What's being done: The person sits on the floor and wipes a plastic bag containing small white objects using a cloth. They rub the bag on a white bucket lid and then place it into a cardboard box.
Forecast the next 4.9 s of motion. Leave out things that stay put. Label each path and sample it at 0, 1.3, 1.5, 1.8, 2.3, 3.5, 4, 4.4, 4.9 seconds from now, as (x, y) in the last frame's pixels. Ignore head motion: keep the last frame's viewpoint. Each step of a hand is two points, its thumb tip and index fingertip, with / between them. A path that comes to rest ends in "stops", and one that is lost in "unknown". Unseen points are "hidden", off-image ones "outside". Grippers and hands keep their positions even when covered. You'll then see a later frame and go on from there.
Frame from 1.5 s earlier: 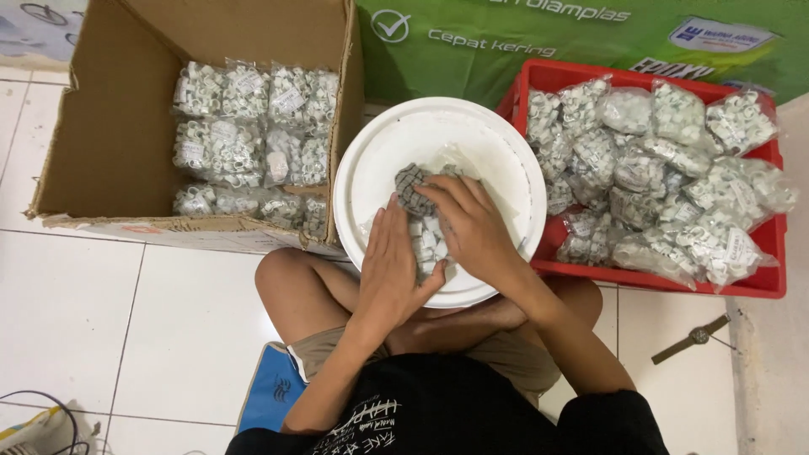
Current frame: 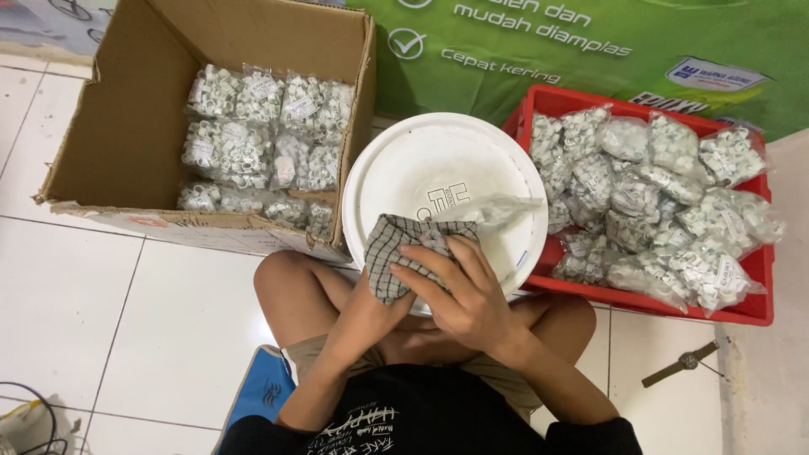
gray checkered cloth: (404, 246) (447, 184) (435, 199) (464, 177) (411, 199) (429, 213) (448, 231) (480, 195) (476, 195)
bag of white clips with pink label: (458, 230) (430, 230) (446, 224) (434, 226) (445, 216) (453, 209) (454, 212) (449, 226) (444, 226)
left hand: (428, 267)/(430, 256) (436, 272)/(393, 199) (434, 272)/(393, 197) (439, 272)/(391, 195) (423, 272)/(361, 194) (430, 268)/(369, 186) (441, 279)/(400, 176) (440, 272)/(421, 198) (438, 262)/(425, 201)
right hand: (422, 278)/(384, 269) (470, 209)/(448, 182) (426, 235)/(403, 212) (484, 203)/(467, 175) (417, 221)/(389, 200) (419, 229)/(391, 207) (450, 251)/(421, 227) (497, 223)/(483, 184) (494, 214)/(475, 180)

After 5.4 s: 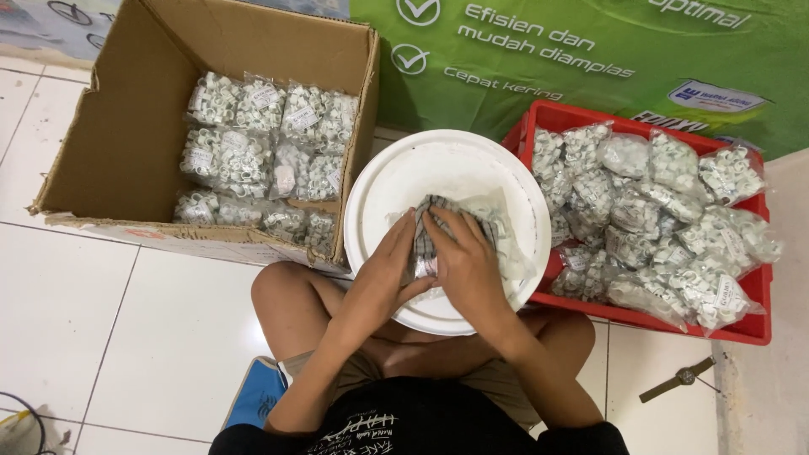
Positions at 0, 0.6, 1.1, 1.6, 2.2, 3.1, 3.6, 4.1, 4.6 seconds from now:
gray checkered cloth: (446, 227) (436, 235) (444, 278) (451, 232) (508, 183) (479, 204) (479, 204) (479, 204) hidden
bag of white clips with pink label: (461, 246) (467, 243) (468, 243) (461, 251) (455, 252) (442, 273) (304, 154) (287, 143) (289, 149)
left hand: (439, 280)/(418, 213) (400, 221)/(393, 179) (418, 238)/(396, 189) (450, 294)/(402, 199) (401, 264)/(382, 184) (395, 249)/(399, 244) (258, 174)/(255, 142) (272, 141)/(269, 133) (280, 150)/(273, 146)
right hand: (440, 239)/(422, 216) (410, 249)/(404, 240) (407, 305)/(390, 272) (464, 249)/(433, 226) (520, 199)/(512, 174) (477, 278)/(472, 242) (356, 154)/(355, 149) (306, 147)/(329, 139) (302, 160)/(325, 155)

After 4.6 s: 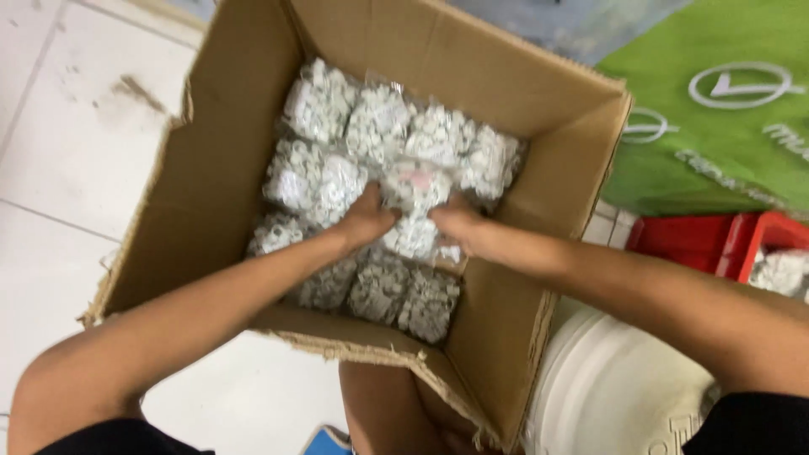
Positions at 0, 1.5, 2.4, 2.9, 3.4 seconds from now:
gray checkered cloth: hidden (790, 438) (767, 436) stops
bag of white clips with pink label: (416, 206) outside hidden hidden hidden
left hand: (409, 213)/(389, 189) outside outside outside outside
right hand: (424, 215)/(444, 202) outside outside outside outside

